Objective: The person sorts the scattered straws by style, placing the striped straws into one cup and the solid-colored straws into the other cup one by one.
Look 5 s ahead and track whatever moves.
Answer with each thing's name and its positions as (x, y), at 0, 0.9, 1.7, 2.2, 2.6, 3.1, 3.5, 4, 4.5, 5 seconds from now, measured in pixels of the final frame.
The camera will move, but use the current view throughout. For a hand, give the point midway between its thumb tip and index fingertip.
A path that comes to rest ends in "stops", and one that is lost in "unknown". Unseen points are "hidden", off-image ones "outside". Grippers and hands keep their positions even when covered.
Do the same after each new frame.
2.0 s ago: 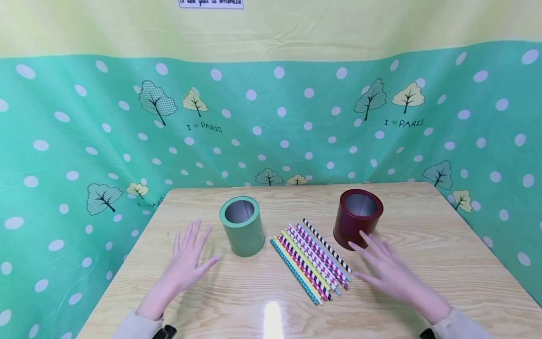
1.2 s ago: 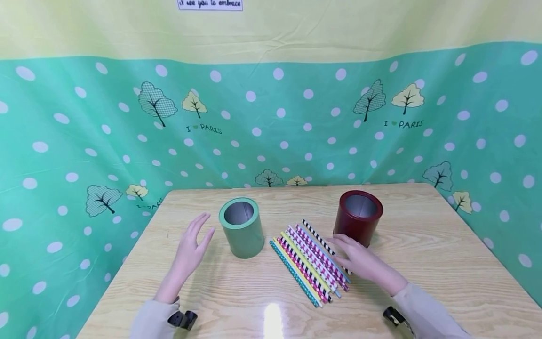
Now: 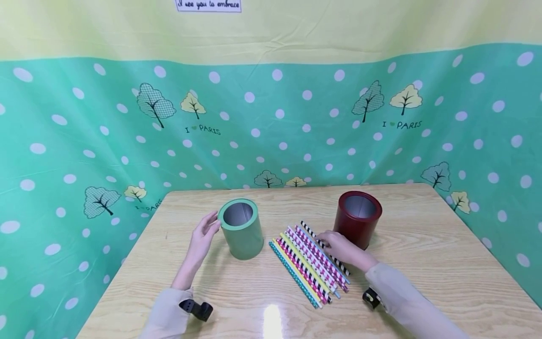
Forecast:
black and white striped straw: (324, 247) (322, 247) (314, 234) (300, 226) (292, 217) (282, 203) (276, 192) (269, 185) (256, 193) (249, 215)
right hand: (316, 246) (313, 247) (306, 230) (295, 221) (289, 213) (279, 203) (273, 193) (264, 187) (253, 193) (260, 201)

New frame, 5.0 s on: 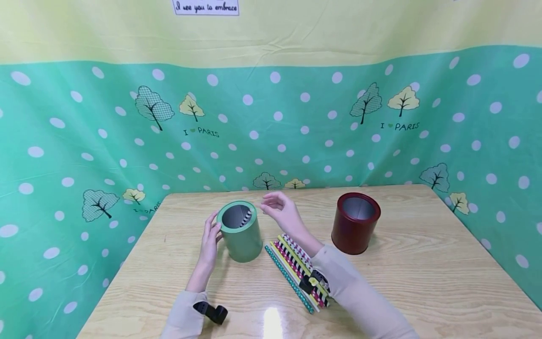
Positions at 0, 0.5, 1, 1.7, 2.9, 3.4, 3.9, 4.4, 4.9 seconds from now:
right hand: (258, 203) (275, 214) (287, 226) (301, 238) (302, 247) (301, 249) (301, 248) (302, 242) (303, 236)

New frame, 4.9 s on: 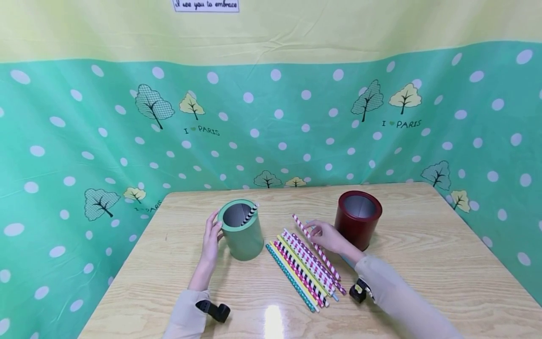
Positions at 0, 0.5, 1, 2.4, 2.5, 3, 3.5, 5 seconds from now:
pink and white striped straw: (316, 246) (313, 241) (305, 233) (285, 207) (284, 205) (273, 198) (264, 200) (251, 213)
right hand: (304, 234) (303, 228) (299, 220) (284, 203) (283, 201) (273, 196) (264, 198) (276, 212)

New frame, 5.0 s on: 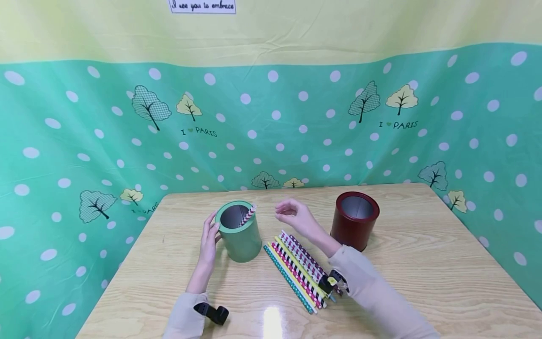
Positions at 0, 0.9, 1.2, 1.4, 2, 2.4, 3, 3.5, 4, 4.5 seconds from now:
purple straw with white dots: (315, 263) (315, 263) (315, 263) (315, 263) (315, 264) (316, 264) (318, 262) (318, 263) (316, 258) (307, 252)
right hand: (273, 213) (291, 236) (294, 242) (296, 246) (298, 251) (299, 253) (300, 253) (300, 253) (299, 246) (294, 239)

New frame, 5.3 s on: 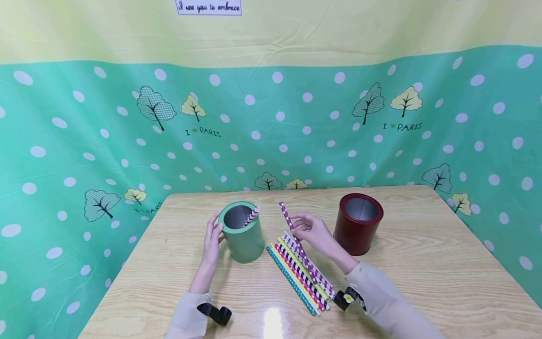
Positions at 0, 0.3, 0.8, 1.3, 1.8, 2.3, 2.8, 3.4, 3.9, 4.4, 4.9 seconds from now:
purple straw with white dots: (299, 243) (296, 240) (287, 229) (279, 215) (277, 203) (272, 197) (266, 200) (250, 216) stops
right hand: (289, 225) (288, 221) (285, 211) (280, 201) (279, 192) (277, 189) (269, 194) (267, 201) (274, 216) (282, 233) (290, 243)

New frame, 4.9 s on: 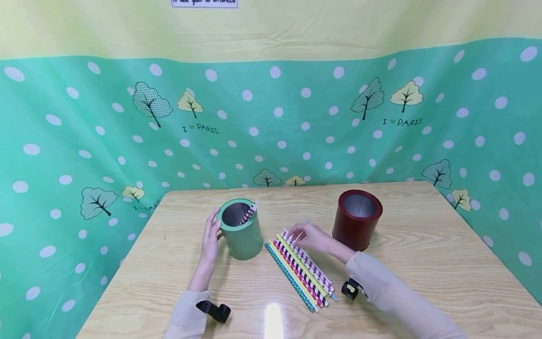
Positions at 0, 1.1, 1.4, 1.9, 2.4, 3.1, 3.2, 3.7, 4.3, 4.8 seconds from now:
pink and white striped straw: (307, 259) (307, 259) (307, 260) (308, 259) (308, 259) (309, 256) (309, 257) (305, 250) (297, 242) (291, 232)
right hand: (288, 241) (294, 253) (294, 254) (296, 256) (295, 256) (297, 251) (297, 250) (296, 243) (292, 233) (287, 224)

